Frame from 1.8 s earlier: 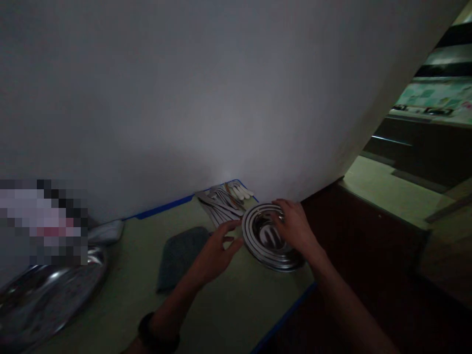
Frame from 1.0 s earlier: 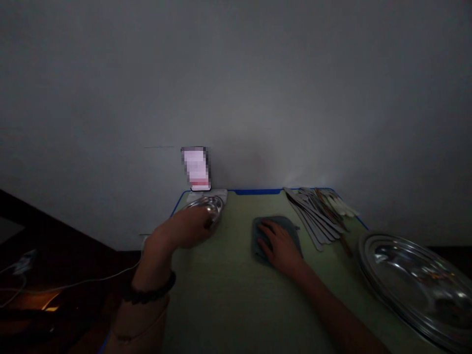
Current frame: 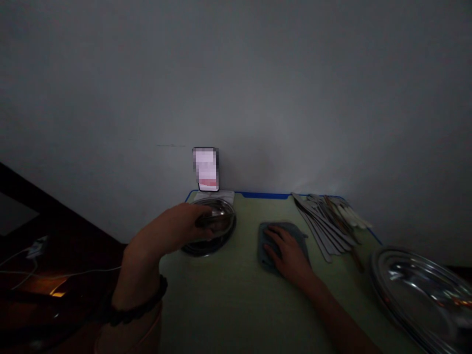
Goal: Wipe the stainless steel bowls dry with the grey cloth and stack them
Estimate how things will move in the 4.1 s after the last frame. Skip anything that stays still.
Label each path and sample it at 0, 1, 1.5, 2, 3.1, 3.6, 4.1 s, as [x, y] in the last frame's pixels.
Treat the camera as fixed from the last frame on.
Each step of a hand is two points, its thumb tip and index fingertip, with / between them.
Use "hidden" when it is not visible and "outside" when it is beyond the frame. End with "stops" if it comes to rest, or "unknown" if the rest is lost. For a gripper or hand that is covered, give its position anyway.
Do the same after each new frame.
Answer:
stainless steel bowl: [209, 224] [239, 194] [241, 211] hidden [288, 188] [264, 190] [266, 182]
grey cloth: [282, 247] [282, 247] [299, 214] [259, 210] [248, 212] [244, 214] [256, 202]
left hand: [210, 234]/[215, 223] [217, 185]/[215, 175] [227, 187]/[226, 182] unknown
right hand: [267, 243]/[264, 232] [279, 207]/[269, 208] [294, 208]/[290, 205] [263, 211]/[253, 206] [251, 220]/[247, 193] [244, 228]/[235, 199] [256, 224]/[240, 196]

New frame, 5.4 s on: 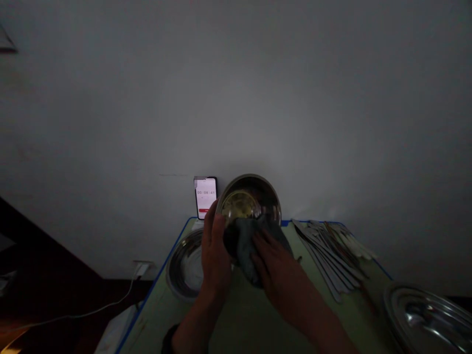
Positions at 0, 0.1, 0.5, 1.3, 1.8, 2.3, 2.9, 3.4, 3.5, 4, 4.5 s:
stainless steel bowl: [249, 214] [247, 215] [250, 215] [257, 204] [259, 201] [259, 203] [249, 209] [244, 210] stops
grey cloth: [256, 246] [262, 232] [244, 206] [247, 218] [253, 215] [255, 215] [248, 222] stops
left hand: [216, 212]/[217, 198] [219, 213]/[220, 199] [226, 215]/[229, 202] [209, 202]/[204, 191] [205, 195]/[201, 178] [208, 202]/[205, 186] [205, 224]/[193, 210] [208, 222]/[202, 212] [208, 222]/[202, 212] [207, 221]/[202, 211] [205, 219]/[199, 214]
right hand: [253, 255]/[247, 233] [256, 241]/[256, 220] [229, 221]/[233, 198] [247, 232]/[232, 221] [250, 228]/[244, 230] [250, 228]/[245, 230] [242, 233]/[236, 231] stops

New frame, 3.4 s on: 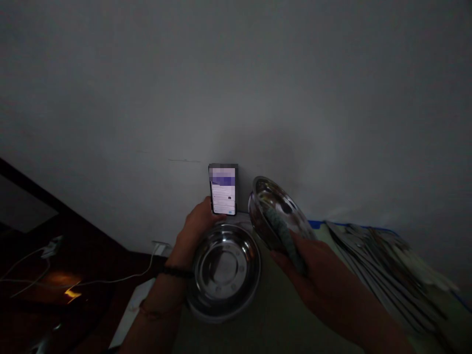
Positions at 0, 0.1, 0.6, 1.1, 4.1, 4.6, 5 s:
stainless steel bowl: [281, 216] [281, 217] [281, 219] [283, 220] [296, 208] [365, 344] [330, 249]
grey cloth: [281, 234] [281, 234] [281, 236] [283, 236] [330, 219] [337, 238] [372, 222]
right hand: [275, 252]/[264, 250] [274, 251]/[264, 247] [275, 252]/[262, 244] [279, 254]/[265, 244] [325, 234]/[356, 204] [346, 244]/[338, 235] [358, 220]/[340, 225]

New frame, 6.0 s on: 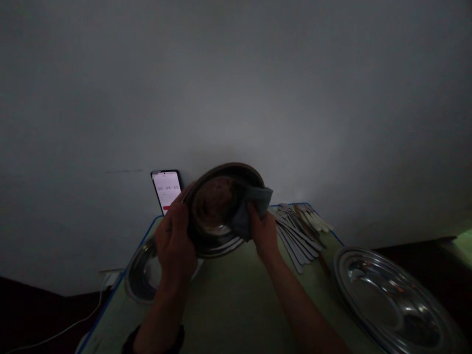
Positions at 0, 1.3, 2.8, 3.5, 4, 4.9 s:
stainless steel bowl: [223, 209] [223, 208] [223, 228] [225, 203] [222, 254] [247, 221]
left hand: [184, 202]/[196, 188] [185, 200]/[206, 195] [207, 223]/[211, 196] unknown
right hand: [246, 204]/[243, 216] [246, 205]/[242, 218] [248, 213]/[249, 213] [242, 212]/[241, 209] [251, 218]/[250, 218] [255, 211]/[253, 203]

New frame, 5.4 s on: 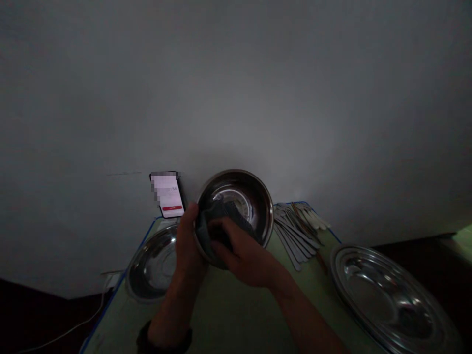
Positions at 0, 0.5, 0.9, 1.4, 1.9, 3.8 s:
stainless steel bowl: [235, 216] [223, 220] [232, 231] [226, 238] [209, 208] [217, 210]
grey cloth: [223, 224] [263, 232] [273, 208] [237, 214] [251, 207] [234, 215]
right hand: [212, 244]/[203, 233] [247, 240]/[241, 240] [278, 195]/[265, 199] [212, 261]/[194, 227] [255, 214]/[259, 187] [224, 245]/[227, 207]

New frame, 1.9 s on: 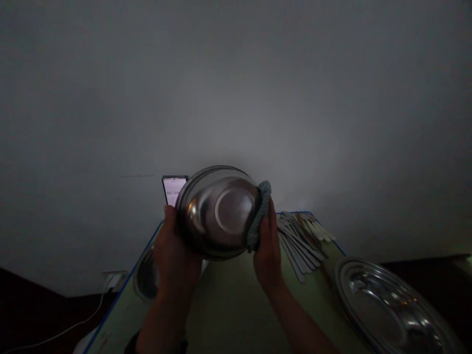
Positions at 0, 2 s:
grey cloth: [260, 214] [245, 221]
left hand: [173, 206]/[188, 207] [203, 216]/[226, 231]
right hand: [263, 221]/[268, 195] [234, 249]/[240, 213]

